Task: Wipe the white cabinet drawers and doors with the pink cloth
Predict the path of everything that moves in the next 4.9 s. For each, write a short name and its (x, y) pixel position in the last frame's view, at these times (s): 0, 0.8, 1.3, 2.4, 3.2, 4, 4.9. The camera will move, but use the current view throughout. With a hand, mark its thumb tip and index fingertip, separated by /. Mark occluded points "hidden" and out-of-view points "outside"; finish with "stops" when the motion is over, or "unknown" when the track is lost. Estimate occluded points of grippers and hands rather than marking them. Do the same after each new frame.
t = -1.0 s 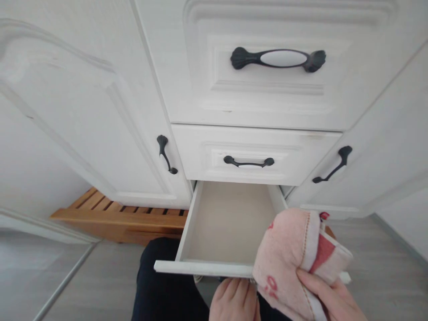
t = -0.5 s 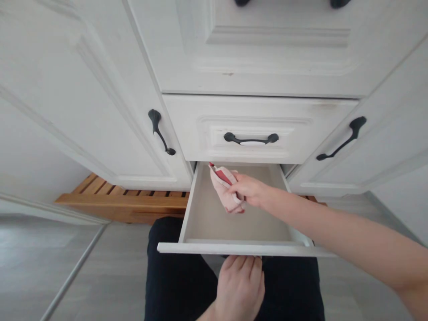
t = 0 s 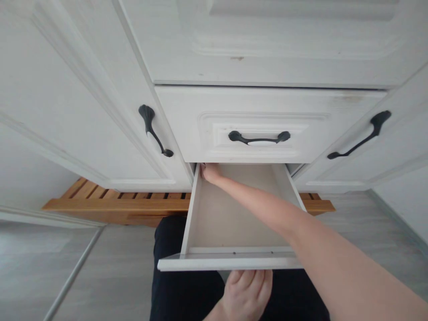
pink cloth with red trim: (220, 200) (206, 215) hidden (259, 170) (277, 224) (206, 171) (208, 238)

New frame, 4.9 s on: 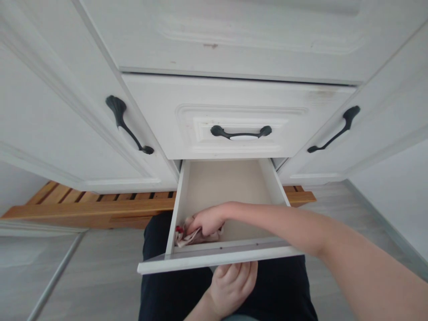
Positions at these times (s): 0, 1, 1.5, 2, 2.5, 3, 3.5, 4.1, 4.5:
pink cloth with red trim: (195, 235) (207, 210) (215, 200) (222, 166) (229, 228) (234, 216) (242, 216) (249, 216) (238, 224)
right hand: (207, 231)/(191, 243) (221, 214)/(204, 212) (228, 201)/(213, 203) (226, 170)/(219, 166) (247, 228)/(227, 228) (246, 221)/(234, 225) unknown

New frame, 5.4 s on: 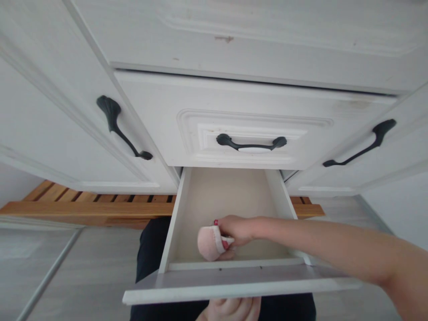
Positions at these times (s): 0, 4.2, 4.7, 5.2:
pink cloth with red trim: hidden (155, 304) (390, 278) (300, 254)
white drawer with black handle: (234, 243) (235, 230) (233, 226) (236, 186)
left hand: (253, 294)/(254, 295) (247, 286)/(258, 279) (253, 277)/(257, 258) (240, 206)/(246, 192)

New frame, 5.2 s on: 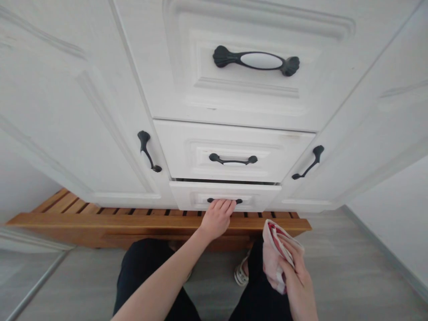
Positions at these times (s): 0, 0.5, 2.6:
pink cloth with red trim: (277, 254) (261, 215) (175, 196)
left hand: (229, 215)/(235, 203) (223, 217)/(232, 205) (202, 281)/(201, 275)
right hand: (282, 255)/(278, 240) (267, 224)/(258, 210) (176, 207)/(162, 203)

